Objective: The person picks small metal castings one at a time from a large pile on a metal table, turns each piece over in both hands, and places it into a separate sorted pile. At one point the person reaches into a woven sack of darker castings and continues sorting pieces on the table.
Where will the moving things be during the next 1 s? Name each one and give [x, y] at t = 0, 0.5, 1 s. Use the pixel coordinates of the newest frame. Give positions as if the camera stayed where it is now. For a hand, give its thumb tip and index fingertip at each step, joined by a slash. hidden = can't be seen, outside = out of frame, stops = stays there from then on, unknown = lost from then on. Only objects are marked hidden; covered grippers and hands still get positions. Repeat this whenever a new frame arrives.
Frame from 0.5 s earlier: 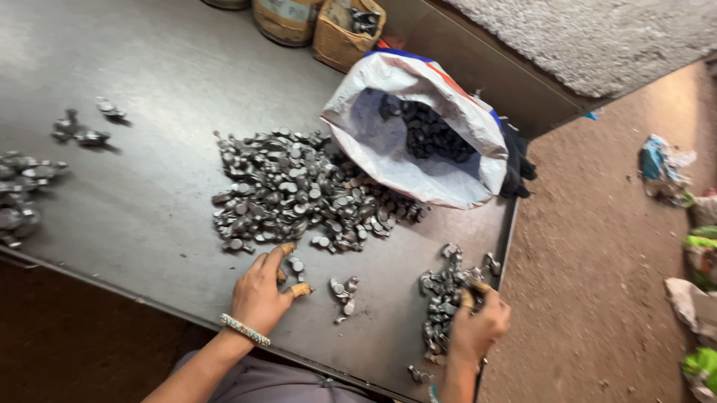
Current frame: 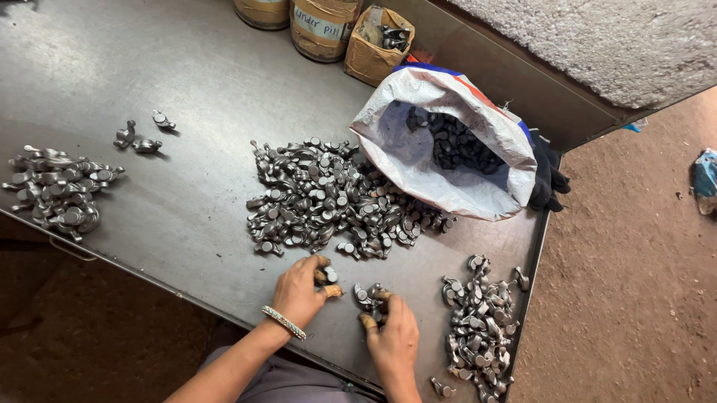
small silver metal casting: [328, 274] [364, 279] [364, 279]
small bunch of silver metal castings: [371, 301] [384, 312] [379, 308]
left hand: [337, 289]/[324, 264] [379, 334]/[376, 304] [369, 307]/[365, 304]
right hand: [362, 316]/[382, 298] [394, 327]/[406, 308] [404, 318]/[396, 302]

